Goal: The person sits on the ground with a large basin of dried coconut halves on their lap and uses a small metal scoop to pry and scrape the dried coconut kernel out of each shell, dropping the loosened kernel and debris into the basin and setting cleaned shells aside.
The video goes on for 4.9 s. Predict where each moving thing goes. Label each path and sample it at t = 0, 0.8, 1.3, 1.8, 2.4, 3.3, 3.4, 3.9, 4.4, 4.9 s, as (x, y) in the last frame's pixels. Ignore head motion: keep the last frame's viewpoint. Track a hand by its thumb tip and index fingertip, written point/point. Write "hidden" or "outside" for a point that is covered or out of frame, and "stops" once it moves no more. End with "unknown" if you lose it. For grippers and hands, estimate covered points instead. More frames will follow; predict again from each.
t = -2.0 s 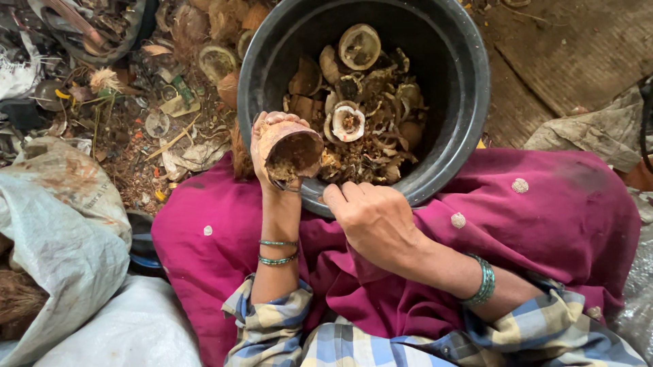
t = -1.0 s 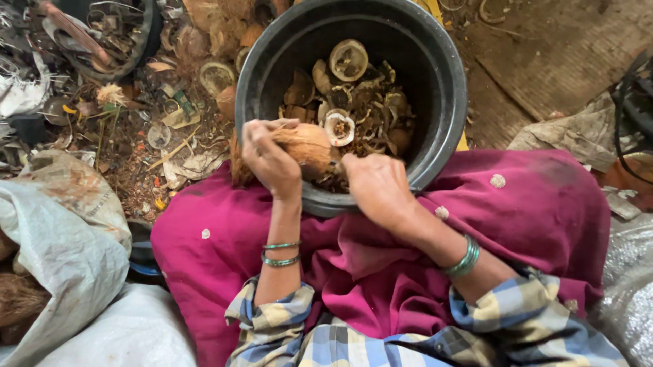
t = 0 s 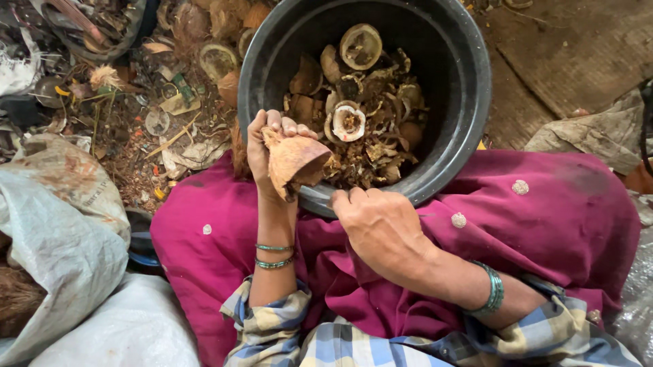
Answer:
brown coconut shell half with a fibrous tip: (296, 161) (297, 147) (304, 152) (305, 154) (301, 147) (297, 145) (299, 150) (301, 141) (302, 156) (297, 137)
thin metal scoop: (335, 201) (362, 158) (357, 185) (343, 187) (349, 180) (356, 168) (341, 181) (335, 172) (328, 187) (333, 162)
left hand: (262, 113)/(275, 131) (267, 110)/(276, 120) (271, 110)/(282, 123) (279, 107)/(288, 122) (272, 111)/(284, 117) (269, 112)/(281, 116) (269, 113)/(279, 121) (268, 114)/(280, 117) (270, 113)/(281, 126) (237, 119)/(260, 117)
right hand: (348, 211)/(348, 206) (368, 166)/(362, 163) (363, 196)/(358, 177) (349, 197)/(347, 183) (357, 185)/(353, 184) (358, 172)/(356, 172) (349, 189)/(348, 188) (334, 174)/(331, 172) (336, 199)/(333, 194) (322, 166)/(329, 173)

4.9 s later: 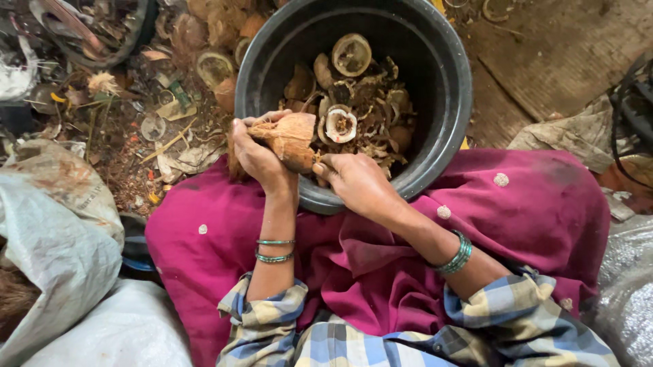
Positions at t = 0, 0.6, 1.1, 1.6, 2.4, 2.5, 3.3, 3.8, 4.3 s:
brown coconut shell half with a fibrous tip: (292, 141) (311, 122) (295, 150) (301, 163) (289, 136) (290, 137) (296, 153) (294, 138) (294, 150)
thin metal scoop: (326, 163) (349, 146) (330, 173) (332, 196) (327, 167) (326, 168) (327, 175) (337, 155) (341, 176)
left hand: (234, 123)/(256, 121) (266, 108)/(281, 87) (250, 115)/(272, 126) (277, 116)/(284, 130) (246, 107)/(264, 112) (248, 111)/(271, 113) (265, 111)/(277, 125) (251, 115)/(282, 115) (263, 115)/(273, 129)
right hand: (316, 167)/(322, 174) (353, 156)/(343, 138) (351, 188)/(334, 162) (346, 209)/(345, 196) (328, 169)/(329, 168) (321, 166)/(326, 168) (336, 185)/(336, 183) (338, 156)/(336, 152) (358, 181)/(350, 175)

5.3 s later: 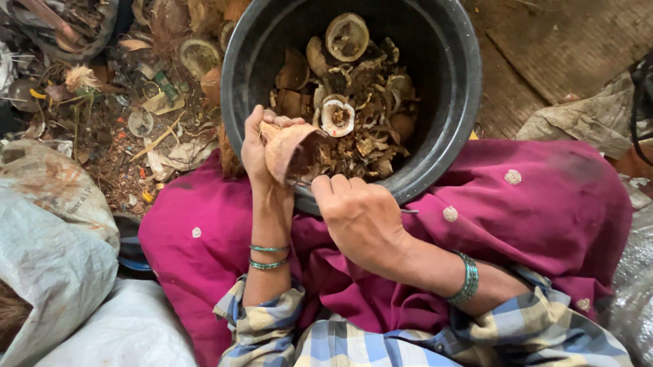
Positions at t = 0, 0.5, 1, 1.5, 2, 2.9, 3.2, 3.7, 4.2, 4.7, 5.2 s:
thin metal scoop: (329, 194) (327, 194) (326, 195) (328, 168) (330, 171) (326, 147) (324, 160) (328, 157) (350, 152) (349, 163) (352, 159)
left hand: (256, 105)/(269, 119) (247, 109)/(259, 121) (266, 107)/(274, 124) (254, 109)/(265, 119) (262, 109)/(270, 124) (259, 107)/(278, 111) (259, 108)/(269, 122) (255, 105)/(267, 120) (247, 108)/(261, 121) (243, 108)/(261, 118) (240, 109)/(257, 119)
right hand: (331, 200)/(331, 196) (359, 172)/(352, 166) (335, 208)/(330, 181) (340, 178)/(332, 157) (338, 181)/(328, 157) (345, 159)/(322, 135) (347, 173)/(318, 147) (349, 166)/(323, 143) (369, 163)/(346, 140) (358, 168)/(340, 157) (369, 162)/(350, 148)

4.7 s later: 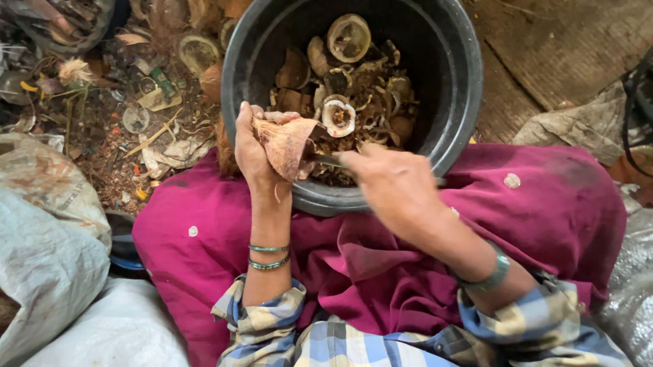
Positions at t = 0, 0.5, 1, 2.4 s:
thin metal scoop: (349, 164) (353, 161) (320, 167) (335, 179)
right hand: (358, 169)/(341, 159) (369, 163)/(350, 150) (332, 180)/(310, 154) (353, 199)/(343, 177)

